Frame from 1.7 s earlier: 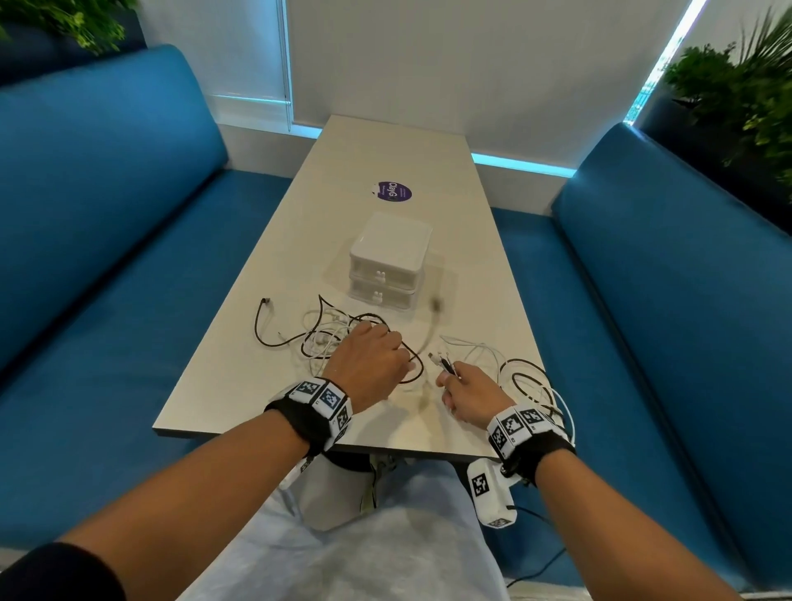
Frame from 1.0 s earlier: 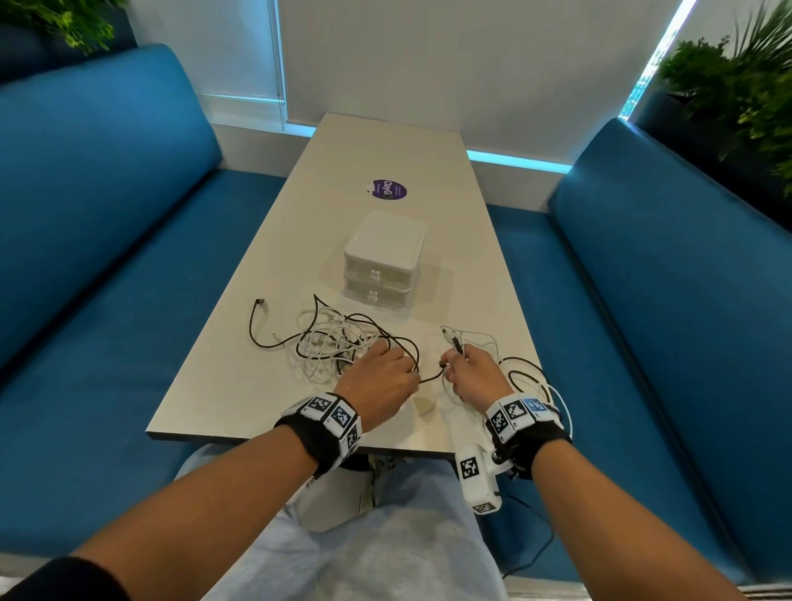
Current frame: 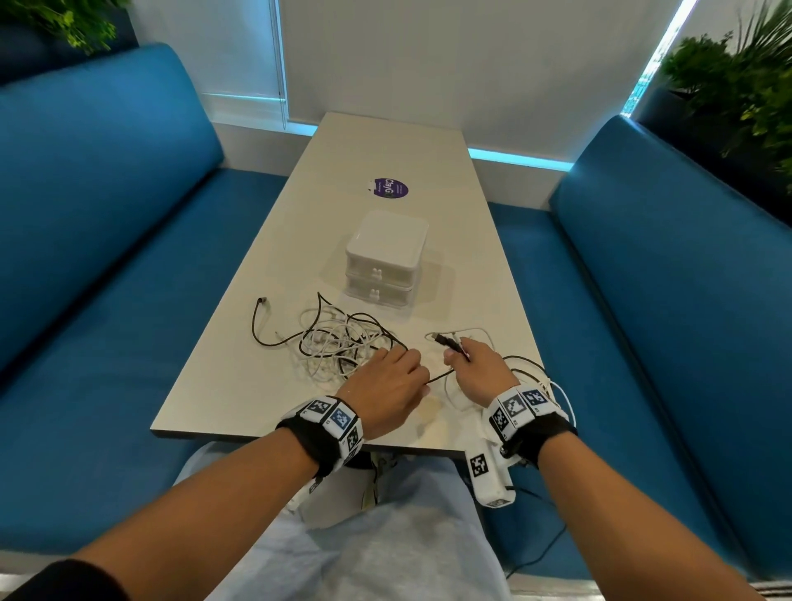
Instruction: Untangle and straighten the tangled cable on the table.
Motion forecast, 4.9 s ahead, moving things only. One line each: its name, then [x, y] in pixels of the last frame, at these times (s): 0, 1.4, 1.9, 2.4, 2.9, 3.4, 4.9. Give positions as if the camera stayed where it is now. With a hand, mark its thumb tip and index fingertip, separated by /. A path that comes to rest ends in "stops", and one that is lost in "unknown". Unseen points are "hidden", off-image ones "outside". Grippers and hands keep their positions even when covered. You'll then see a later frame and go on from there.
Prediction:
bunch of black and white USB cables: [454, 346] [436, 324] [435, 323] [477, 340] [435, 342] [466, 334] [459, 352]
left hand: [427, 387]/[418, 384] [422, 382]/[421, 371] [429, 378]/[426, 369] [410, 340]/[404, 342] [418, 346]/[411, 348] [406, 346]/[397, 346] [397, 355]/[392, 361]
right hand: [449, 350]/[448, 361] [428, 329]/[426, 351] [424, 329]/[424, 350] [476, 349]/[484, 359] [428, 349]/[430, 363] [462, 338]/[469, 347] [469, 360]/[469, 355]

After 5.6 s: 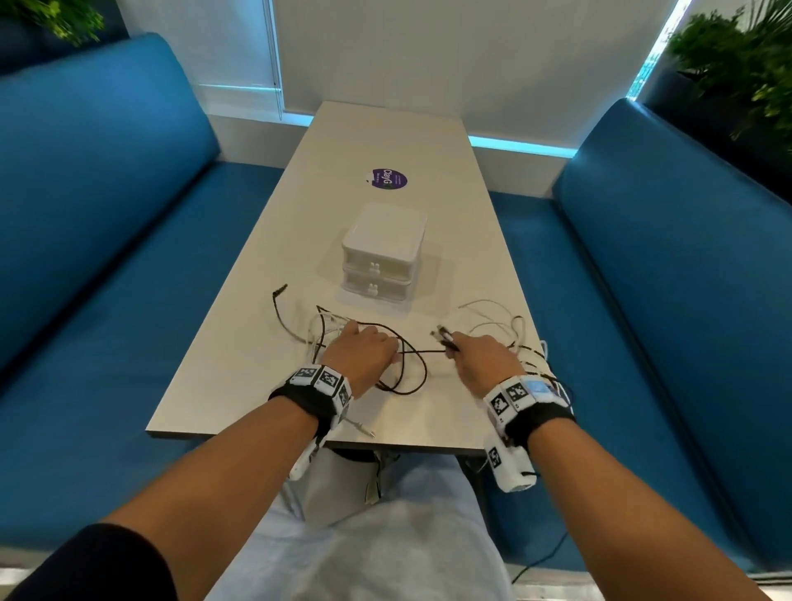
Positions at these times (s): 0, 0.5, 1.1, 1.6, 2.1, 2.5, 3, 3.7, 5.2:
tangle of black and white cables: [337, 342] [333, 345] [339, 344] [347, 346] [349, 348] [351, 349] [353, 354] [352, 346] [353, 358]
bunch of black and white USB cables: [449, 341] [449, 331] [454, 350] [460, 332] [542, 365] [532, 350] [504, 356] [539, 322] [508, 315]
left hand: [393, 351]/[387, 354] [382, 353]/[387, 358] [411, 343]/[403, 348] [422, 337]/[417, 338] [417, 368]/[421, 345] [420, 360]/[431, 339] [448, 389]/[482, 370] [414, 357]/[443, 344] [500, 412]/[494, 415]
right hand: [457, 347]/[457, 351] [450, 339]/[451, 341] [457, 358]/[452, 359] [452, 338]/[452, 339] [549, 378]/[546, 381] [547, 366]/[536, 357] [505, 361]/[499, 374] [537, 333]/[530, 337] [497, 321]/[487, 334]

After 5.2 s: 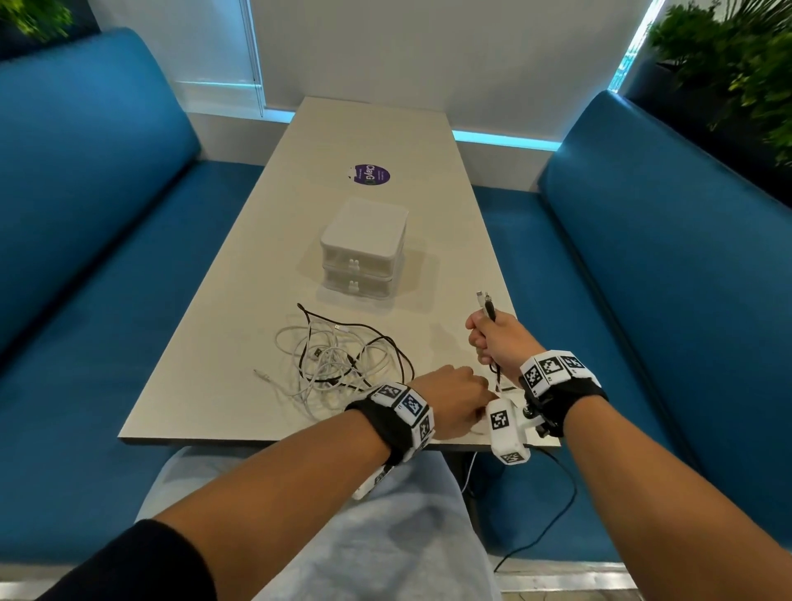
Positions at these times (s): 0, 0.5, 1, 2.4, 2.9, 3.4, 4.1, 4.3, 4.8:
tangle of black and white cables: [334, 359] [334, 359] [334, 359] [334, 359] [334, 359] [334, 359] [334, 359] [334, 359] [350, 367]
bunch of black and white USB cables: [489, 309] [489, 310] [483, 294] [471, 301] [477, 297] [478, 296] [478, 314] [444, 332] [424, 358]
left hand: [482, 406]/[476, 409] [458, 368]/[455, 384] [458, 360]/[465, 363] [455, 359]/[449, 351] [450, 377]/[448, 359] [456, 383]/[461, 370] [409, 335]/[427, 315] [378, 317]/[391, 315] [369, 378]/[370, 359]
right hand: [478, 314]/[468, 328] [478, 316]/[469, 330] [470, 300]/[459, 313] [460, 308]/[448, 323] [466, 304]/[454, 315] [467, 304]/[454, 316] [475, 323]/[468, 330] [437, 339]/[429, 352] [413, 369]/[425, 383]

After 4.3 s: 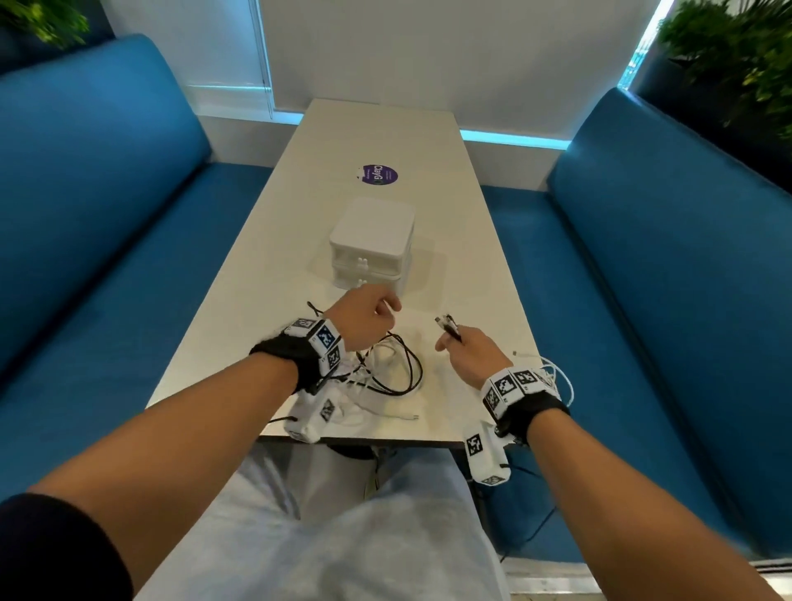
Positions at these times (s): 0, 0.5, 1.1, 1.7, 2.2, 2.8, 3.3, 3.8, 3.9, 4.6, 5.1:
tangle of black and white cables: [374, 364] [364, 362] [337, 345] [335, 341] [332, 342] [333, 345] [312, 342] [317, 346] [316, 345] [319, 338] [327, 337]
bunch of black and white USB cables: [452, 330] [431, 355] [446, 332] [432, 331] [455, 326] [441, 320] [476, 338] [458, 331] [445, 335] [459, 333] [438, 347]
left hand: [386, 314]/[399, 313] [377, 375]/[378, 356] [394, 348]/[396, 346] [414, 354]/[412, 345] [410, 349]/[412, 343] [392, 359]/[394, 371] [363, 347]/[358, 354] [407, 364]/[404, 363] [411, 361]/[412, 362] [400, 350]/[392, 353] [400, 356]/[391, 359]
right hand: [445, 336]/[437, 350] [421, 366]/[433, 380] [438, 332]/[425, 352] [415, 333]/[417, 354] [444, 330]/[438, 346] [425, 322]/[425, 348] [467, 339]/[475, 359] [452, 339]/[446, 351] [440, 341]/[429, 347] [452, 337]/[454, 345] [441, 358]/[439, 363]

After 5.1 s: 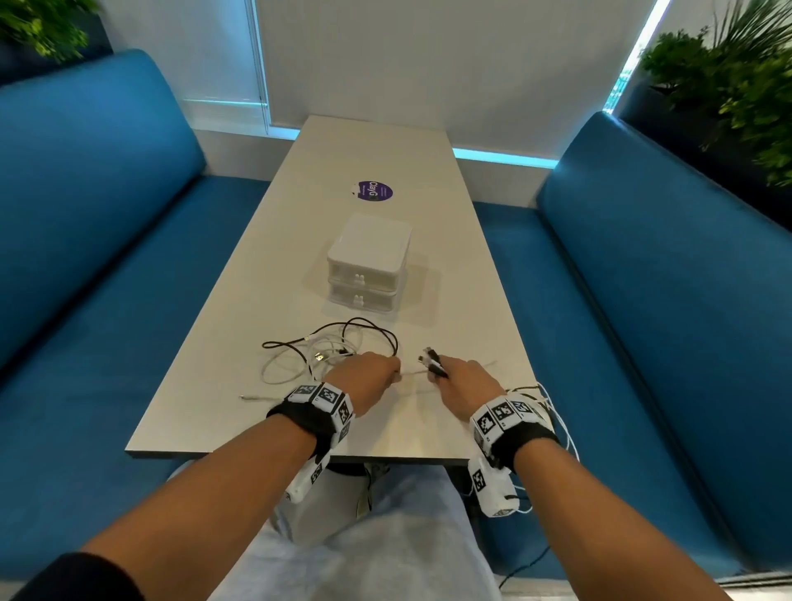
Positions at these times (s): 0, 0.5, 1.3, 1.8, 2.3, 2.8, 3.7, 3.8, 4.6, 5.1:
tangle of black and white cables: [324, 353] [314, 354] [305, 357] [312, 361] [308, 351] [307, 357] [310, 348] [313, 356] [330, 356] [338, 365]
bunch of black and white USB cables: [434, 363] [431, 356] [467, 356] [408, 375] [473, 367] [422, 358] [431, 356] [433, 358] [398, 363] [412, 360]
left hand: [396, 372]/[388, 375] [383, 375]/[383, 382] [361, 377]/[367, 383] [369, 382]/[383, 379] [353, 374]/[370, 372] [361, 379]/[381, 377] [363, 353]/[375, 350] [351, 344]/[365, 345] [361, 359]/[349, 349] [344, 322]/[342, 330]
right hand: [437, 374]/[436, 379] [426, 363]/[427, 366] [460, 357]/[462, 366] [405, 386]/[407, 390] [471, 374]/[468, 380] [421, 369]/[415, 355] [430, 363]/[425, 380] [429, 362]/[425, 384] [393, 373]/[383, 390] [406, 367]/[396, 386]

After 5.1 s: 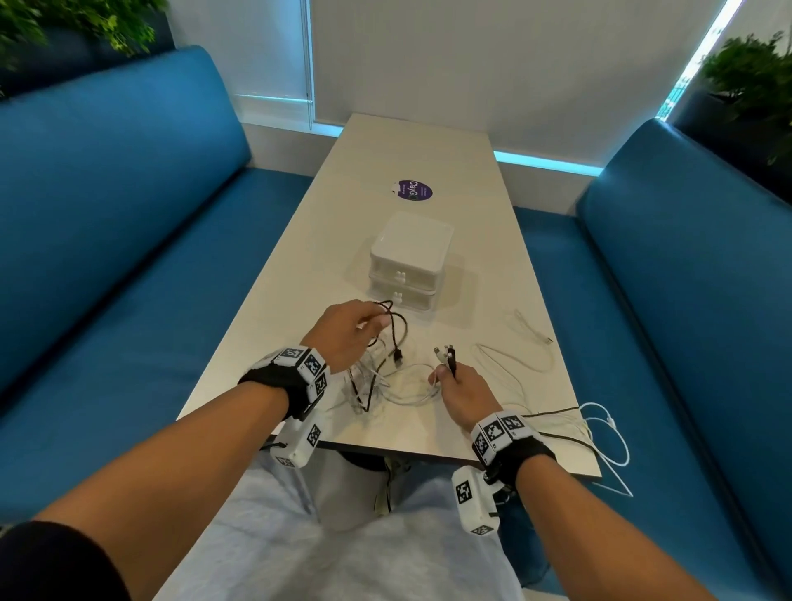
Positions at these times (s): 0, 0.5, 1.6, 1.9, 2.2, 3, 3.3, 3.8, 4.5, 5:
tangle of black and white cables: [377, 359] [379, 362] [386, 354] [372, 342] [370, 345] [367, 345] [360, 342] [348, 345] stops
bunch of black and white USB cables: [449, 361] [458, 350] [483, 345] [471, 336] [496, 338] [456, 353] [469, 350] [449, 365] [453, 360] [485, 368]
left hand: [386, 317]/[382, 325] [351, 418]/[339, 393] [429, 331]/[420, 340] [445, 346]/[436, 357] [438, 365]/[426, 375] [421, 382]/[420, 382] [416, 364]/[417, 369] [400, 365]/[403, 366] [403, 370]/[409, 372] [405, 362]/[396, 371]
right hand: [443, 367]/[431, 385] [452, 354]/[436, 365] [471, 351]/[454, 361] [453, 335]/[449, 360] [490, 340]/[476, 356] [451, 357]/[455, 382] [464, 355]/[460, 371] [454, 375]/[451, 384] [446, 366]/[444, 376] [485, 374]/[488, 385]

